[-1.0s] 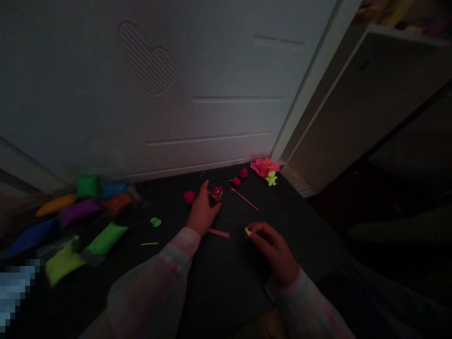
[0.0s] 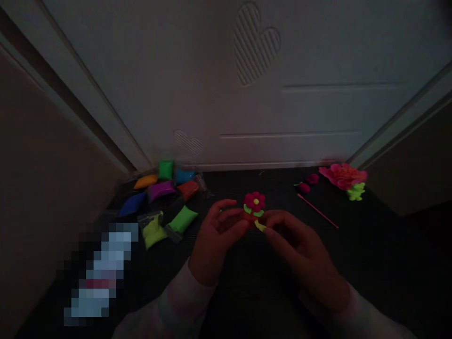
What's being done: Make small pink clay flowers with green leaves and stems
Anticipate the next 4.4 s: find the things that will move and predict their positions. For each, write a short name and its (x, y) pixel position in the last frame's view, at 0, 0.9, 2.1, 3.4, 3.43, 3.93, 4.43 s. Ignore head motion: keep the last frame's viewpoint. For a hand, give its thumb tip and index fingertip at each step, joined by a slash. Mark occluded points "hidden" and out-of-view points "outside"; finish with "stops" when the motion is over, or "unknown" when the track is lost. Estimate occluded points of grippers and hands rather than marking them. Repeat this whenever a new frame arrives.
pink clay flower in small brown pot: (254, 207) (244, 207) (276, 202) (278, 209) stops
small yellow-green clay roll: (260, 226) (254, 261) (264, 256) (199, 225) (199, 224) (214, 229) hidden
left hand: (247, 223)/(235, 205) (247, 221)/(233, 203) (258, 253)/(261, 254) (195, 217)/(199, 213) (195, 216)/(199, 213) (200, 213)/(220, 210) (206, 215)/(226, 215)
right hand: (265, 232)/(263, 235) (262, 262)/(259, 264) (275, 211)/(274, 201) (214, 238)/(212, 240) (215, 236)/(213, 239) (219, 232)/(211, 229) (216, 238)/(208, 235)

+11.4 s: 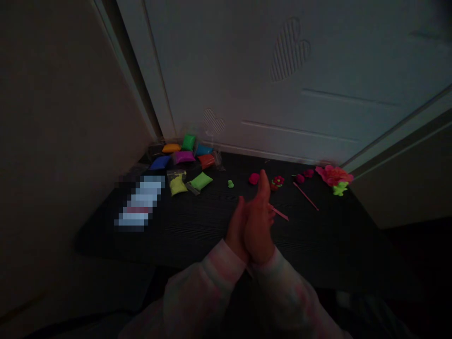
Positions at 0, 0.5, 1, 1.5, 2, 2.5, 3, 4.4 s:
small yellow-green clay roll: (245, 223) (242, 213) (251, 216) hidden hidden hidden hidden (251, 220)
left hand: (246, 198)/(264, 198) (231, 197)/(250, 195) (231, 182)/(236, 182) stops
right hand: (252, 194)/(264, 169) (250, 217)/(249, 213) (252, 218)/(252, 220) (249, 234)/(246, 214) (249, 235)/(247, 215) (248, 237)/(247, 215) (249, 235)/(248, 214) (255, 239)/(248, 216)

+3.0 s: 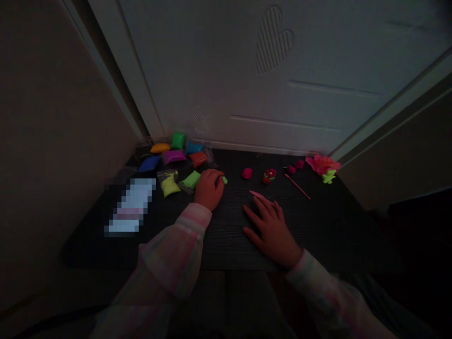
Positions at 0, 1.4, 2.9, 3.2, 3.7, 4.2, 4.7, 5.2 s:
pink plastic clay knife: (263, 199) (263, 199) (254, 202) (256, 207) (253, 200) stops
small yellow-green clay roll: hidden (246, 215) (246, 203) stops
left hand: (221, 178)/(224, 177) (223, 179)/(226, 178) (246, 206)/(243, 207) stops
right hand: (245, 229)/(243, 209) (251, 232)/(242, 211) (261, 208)/(257, 207) (260, 210)/(256, 203) (260, 211)/(254, 204) (258, 215)/(251, 208) stops

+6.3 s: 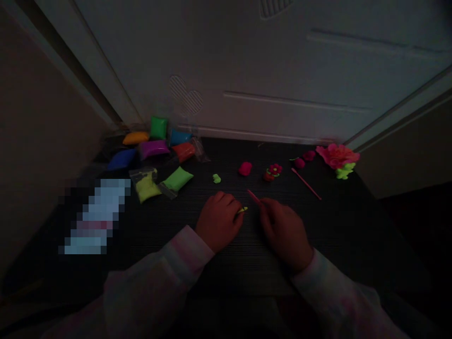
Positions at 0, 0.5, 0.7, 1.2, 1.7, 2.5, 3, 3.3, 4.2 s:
small yellow-green clay roll: (241, 211) (241, 210) (241, 210) (231, 201) (231, 200) (230, 199) (232, 201) stops
tiny yellow-green clay bit: (246, 208) (250, 208) (252, 208) (257, 208) (258, 214) (254, 216) (244, 222) (244, 223) hidden
left hand: (242, 212)/(240, 213) (242, 212)/(240, 212) (242, 212)/(240, 212) (233, 202)/(232, 203) (233, 201)/(230, 201) (232, 200)/(229, 200) (234, 202)/(232, 202) stops
right hand: (263, 211)/(258, 203) (250, 214)/(241, 205) (250, 212)/(243, 208) (255, 210)/(253, 207) (251, 215)/(255, 215) (249, 219)/(252, 219) (246, 227)/(241, 215) (256, 230)/(249, 216) (253, 244)/(244, 223)

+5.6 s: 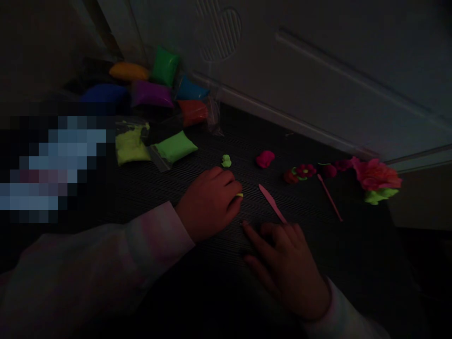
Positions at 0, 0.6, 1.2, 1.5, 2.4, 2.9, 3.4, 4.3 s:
right hand: (247, 256)/(240, 227) (247, 259)/(241, 227) (245, 261)/(239, 229) (246, 261)/(239, 230) (238, 266)/(239, 223) stops

